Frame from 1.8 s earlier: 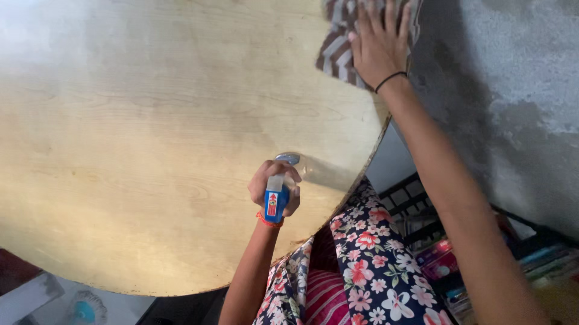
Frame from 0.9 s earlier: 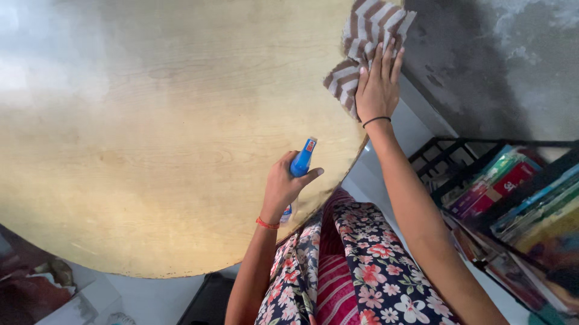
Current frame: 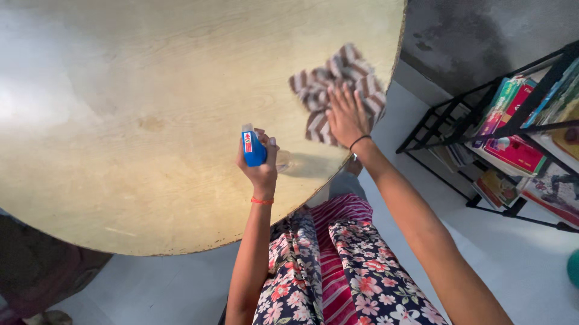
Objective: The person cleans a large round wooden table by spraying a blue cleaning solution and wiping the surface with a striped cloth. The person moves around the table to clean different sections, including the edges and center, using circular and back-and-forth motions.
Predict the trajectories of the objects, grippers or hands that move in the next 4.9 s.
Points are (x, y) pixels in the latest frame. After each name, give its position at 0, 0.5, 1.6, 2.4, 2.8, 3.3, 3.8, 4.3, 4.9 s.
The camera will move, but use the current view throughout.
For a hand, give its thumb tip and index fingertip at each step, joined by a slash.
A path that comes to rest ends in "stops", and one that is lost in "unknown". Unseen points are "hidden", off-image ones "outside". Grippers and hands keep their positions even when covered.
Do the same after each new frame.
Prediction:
clear spray bottle with blue trigger head: (260, 155) (262, 162) (260, 162) (265, 159) (265, 158) (264, 164) (214, 191) (192, 210) (192, 221)
brown and white zigzag striped cloth: (338, 94) (337, 87) (383, 67) (388, 46) (377, 22) (344, 54) (308, 76) (298, 101) (299, 139)
left hand: (272, 139)/(263, 131) (272, 148)/(264, 143) (268, 157)/(260, 148) (273, 152)/(262, 149) (273, 153)/(264, 148) (271, 158)/(260, 148) (220, 181)/(203, 176) (199, 196)/(189, 191) (203, 205)/(193, 200)
right hand: (329, 112)/(333, 89) (318, 95)/(326, 75) (386, 72)/(401, 60) (383, 61)/(399, 43) (360, 43)/(367, 24) (328, 81)/(327, 58) (294, 93)/(297, 68) (284, 115)/(291, 91) (282, 146)/(297, 125)

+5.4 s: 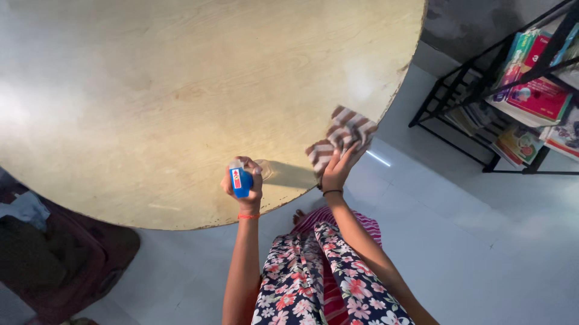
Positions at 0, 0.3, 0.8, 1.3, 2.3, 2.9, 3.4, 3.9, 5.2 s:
clear spray bottle with blue trigger head: (245, 177) (245, 177) (244, 179) (245, 182) (219, 235) (172, 236) (154, 257) (137, 279) (140, 295)
brown and white zigzag striped cloth: (343, 139) (368, 109) (353, 134) (394, 69) (269, 133) (230, 148) (175, 196) (170, 181) (153, 207)
left hand: (254, 167)/(245, 158) (255, 166)/(246, 158) (252, 172)/(242, 160) (250, 171)/(240, 164) (218, 218)/(208, 218) (174, 214)/(173, 223) (158, 239)/(154, 241) (138, 259)/(135, 261) (133, 282)/(128, 282)
right hand: (336, 150)/(359, 140) (368, 117)/(390, 109) (350, 143)/(369, 139) (382, 80)/(401, 69) (263, 152)/(251, 127) (225, 160)/(214, 138) (177, 217)/(162, 202) (168, 197)/(154, 179) (163, 222)/(148, 218)

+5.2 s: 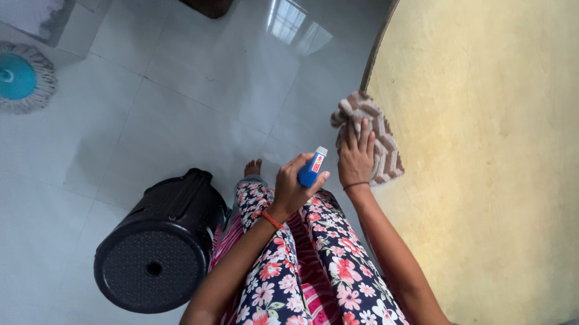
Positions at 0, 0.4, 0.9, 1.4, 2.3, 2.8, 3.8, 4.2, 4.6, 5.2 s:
clear spray bottle with blue trigger head: (307, 178) (314, 187) (323, 181) (309, 168) (309, 173) (322, 179) (298, 172) (295, 166) (295, 137) (326, 55)
brown and white zigzag striped cloth: (366, 137) (367, 160) (368, 160) (428, 109) (373, 170) (412, 246) (368, 118) (371, 148) (383, 68) (410, 4)
left hand: (327, 173)/(317, 158) (335, 181)/(323, 166) (343, 178)/(333, 162) (327, 163)/(318, 150) (328, 170)/(321, 160) (342, 179)/(335, 168) (317, 166)/(307, 152) (315, 161)/(307, 151) (316, 133)/(310, 121) (349, 52)/(341, 41)
right hand: (345, 146)/(347, 126) (344, 163)/(344, 146) (345, 173)/(353, 155) (411, 108)/(433, 93) (356, 178)/(371, 161) (401, 233)/(418, 235) (346, 132)/(345, 115) (349, 160)/(344, 139) (360, 74)/(366, 41) (375, 21)/outside

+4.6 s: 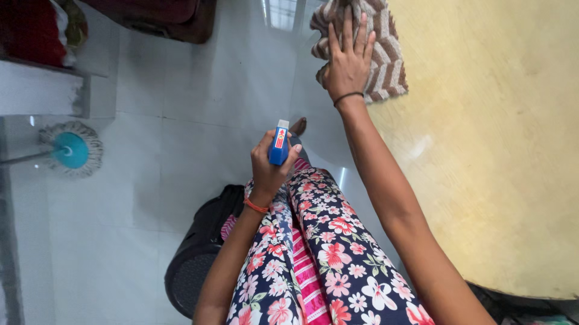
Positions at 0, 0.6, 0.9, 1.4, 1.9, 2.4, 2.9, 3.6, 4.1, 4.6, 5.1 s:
clear spray bottle with blue trigger head: (278, 155) (280, 70) (295, 29) outside outside outside outside outside outside outside outside
brown and white zigzag striped cloth: (359, 47) outside outside outside outside (450, 3) outside outside outside outside outside
left hand: (298, 145)/(288, 136) (302, 58)/(293, 48) (318, 21)/(307, 14) outside outside outside outside outside outside outside outside
right hand: (338, 61)/(332, 27) outside (337, 0)/outside outside outside outside outside outside outside outside outside

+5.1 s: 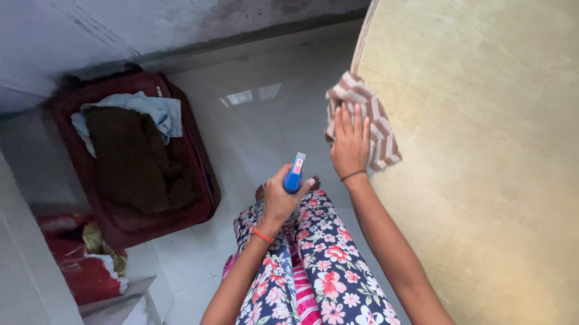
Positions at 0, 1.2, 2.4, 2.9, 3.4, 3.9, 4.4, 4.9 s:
clear spray bottle with blue trigger head: (291, 184) (313, 204) (285, 141) (290, 85) (297, 28) (312, 2) outside outside
brown and white zigzag striped cloth: (362, 123) (424, 176) (376, 58) (385, 15) (392, 11) (411, 18) (409, 87) outside
left hand: (313, 179)/(300, 172) (335, 203)/(325, 194) (307, 139)/(296, 133) (315, 82)/(304, 76) (321, 32)/(312, 24) (334, 11)/outside outside outside
right hand: (338, 138)/(339, 107) (409, 175)/(433, 160) (347, 53)/(358, 30) (359, 15)/outside (363, 20)/outside (397, 10)/(425, 0) (400, 77)/(425, 77) outside

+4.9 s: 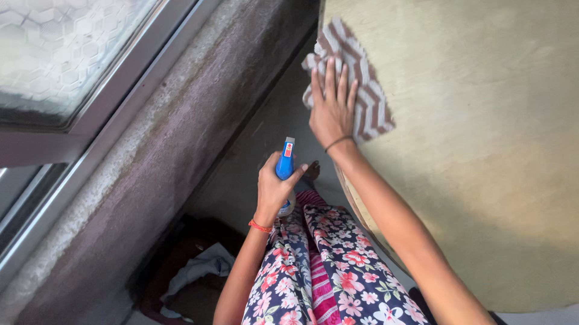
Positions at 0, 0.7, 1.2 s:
clear spray bottle with blue trigger head: (284, 172) (288, 182) (299, 180)
brown and white zigzag striped cloth: (346, 83) (348, 60) (426, 118)
left hand: (305, 165)/(291, 160) (308, 174)/(293, 168) (324, 172)/(313, 163)
right hand: (319, 103)/(316, 67) (324, 65)/(337, 33) (417, 115)/(434, 98)

